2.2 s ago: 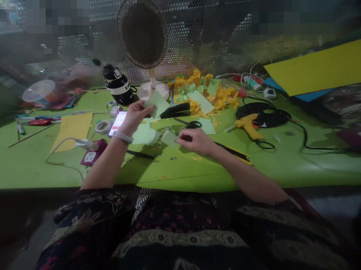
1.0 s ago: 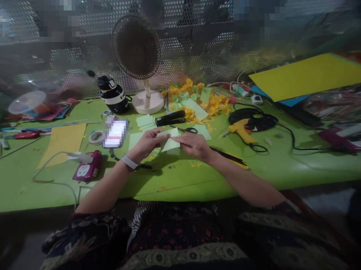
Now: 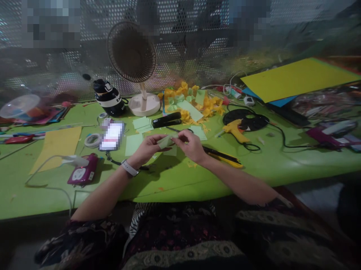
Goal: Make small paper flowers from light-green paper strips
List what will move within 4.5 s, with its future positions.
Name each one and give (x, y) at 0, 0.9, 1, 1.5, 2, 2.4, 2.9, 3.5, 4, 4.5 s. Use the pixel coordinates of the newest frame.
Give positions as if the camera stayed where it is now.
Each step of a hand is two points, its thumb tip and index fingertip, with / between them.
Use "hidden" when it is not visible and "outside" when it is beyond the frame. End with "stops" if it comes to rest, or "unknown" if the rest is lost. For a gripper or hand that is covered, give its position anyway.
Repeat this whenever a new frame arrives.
left hand: (170, 144)/(171, 137) (172, 144)/(171, 136) (172, 144)/(171, 136) (172, 145)/(171, 133) (173, 146)/(171, 133) (172, 147)/(171, 133) (170, 146)/(169, 134) (168, 145)/(168, 133) (164, 141)/(163, 129) (168, 146)/(167, 130)
right hand: (171, 138)/(178, 140) (171, 138)/(178, 141) (171, 138)/(179, 141) (172, 136)/(178, 137) (169, 140)/(178, 142) (169, 140)/(177, 142) (173, 136)/(180, 139) (170, 145)/(172, 142) (177, 132)/(180, 135) (168, 144)/(176, 145)

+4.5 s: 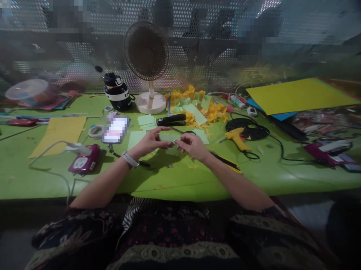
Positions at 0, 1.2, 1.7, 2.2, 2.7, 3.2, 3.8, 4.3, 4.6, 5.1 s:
light-green paper square: (170, 138) (171, 137) (173, 138) (176, 138) (176, 139) (178, 141) (175, 144) (175, 140) (173, 138) (165, 132)
left hand: (172, 144)/(172, 129) (172, 137)/(166, 140) (175, 141)/(171, 143) (177, 143)/(177, 145) (177, 142)/(177, 146) (178, 144)/(175, 149) (180, 150)/(174, 154) (177, 142)/(171, 148) (174, 135)/(168, 139) (169, 131)/(162, 131)
right hand: (173, 142)/(180, 145) (178, 144)/(171, 143) (177, 141)/(176, 141) (178, 138)/(179, 141) (177, 138)/(179, 141) (177, 137)/(181, 143) (175, 141)/(183, 149) (174, 141)/(179, 147) (175, 136)/(180, 143) (189, 139)/(191, 137)

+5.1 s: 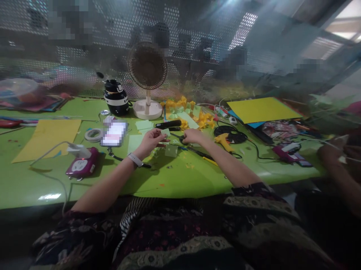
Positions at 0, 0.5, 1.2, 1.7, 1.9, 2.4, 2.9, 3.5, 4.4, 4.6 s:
left hand: (170, 133)/(162, 134) (169, 133)/(162, 134) (168, 130)/(162, 133) (169, 130)/(164, 136) (169, 131)/(165, 137) (169, 130)/(165, 136) (170, 130)/(165, 137) (170, 130)/(166, 136) (172, 132)/(167, 138) (172, 133)/(167, 139)
right hand: (184, 142)/(186, 141) (188, 141)/(190, 141) (176, 145)/(181, 143) (175, 148)/(179, 146) stops

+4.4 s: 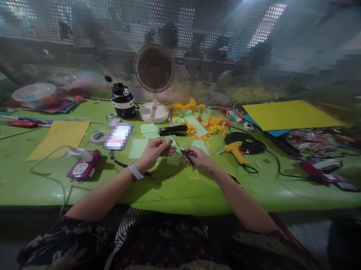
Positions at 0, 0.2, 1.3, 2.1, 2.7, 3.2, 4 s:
right hand: (178, 158)/(182, 157) (178, 157)/(182, 156) (182, 151)/(187, 154) (180, 156)/(185, 157) stops

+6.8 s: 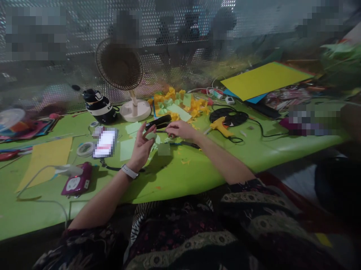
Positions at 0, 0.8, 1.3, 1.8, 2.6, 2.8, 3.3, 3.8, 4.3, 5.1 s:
light-green paper square: (151, 136) (163, 143) hidden hidden hidden hidden hidden hidden hidden hidden
light-green paper square: (186, 131) (186, 131) (186, 131) (185, 132) (183, 131) (166, 136) (157, 140) (159, 139) (158, 140) (161, 140)
left hand: (157, 139)/(147, 122) (165, 146)/(163, 139) (167, 150)/(164, 147) (163, 146)/(159, 144) (160, 139)/(159, 138) (159, 136)/(161, 135) (159, 138)/(159, 137) (158, 138)/(161, 138) (163, 141)/(164, 139) (164, 142)/(164, 138)
right hand: (164, 132)/(165, 135) (166, 147)/(170, 148) (188, 134)/(191, 130) (189, 136)/(188, 129) (184, 124)/(185, 124) (170, 129)/(171, 127) (166, 142)/(162, 139) (164, 137)/(168, 139) (164, 138)/(168, 140) (162, 140)/(172, 142)

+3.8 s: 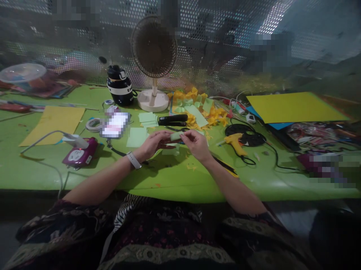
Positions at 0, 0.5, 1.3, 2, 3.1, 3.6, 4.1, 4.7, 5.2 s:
left hand: (172, 135)/(174, 135) (177, 139)/(177, 137) (177, 141)/(177, 136) (177, 144)/(174, 134) (173, 142)/(173, 133) (170, 135)/(168, 127) (174, 132)/(168, 137) (174, 138)/(170, 141) (177, 138)/(176, 140)
right hand: (179, 135)/(181, 138) (178, 137)/(180, 139) (176, 138)/(184, 143) (176, 140)/(181, 145) (179, 143)/(181, 145) (178, 140)/(182, 143) (176, 141)/(175, 144) (176, 144)/(172, 144) (177, 137)/(178, 139)

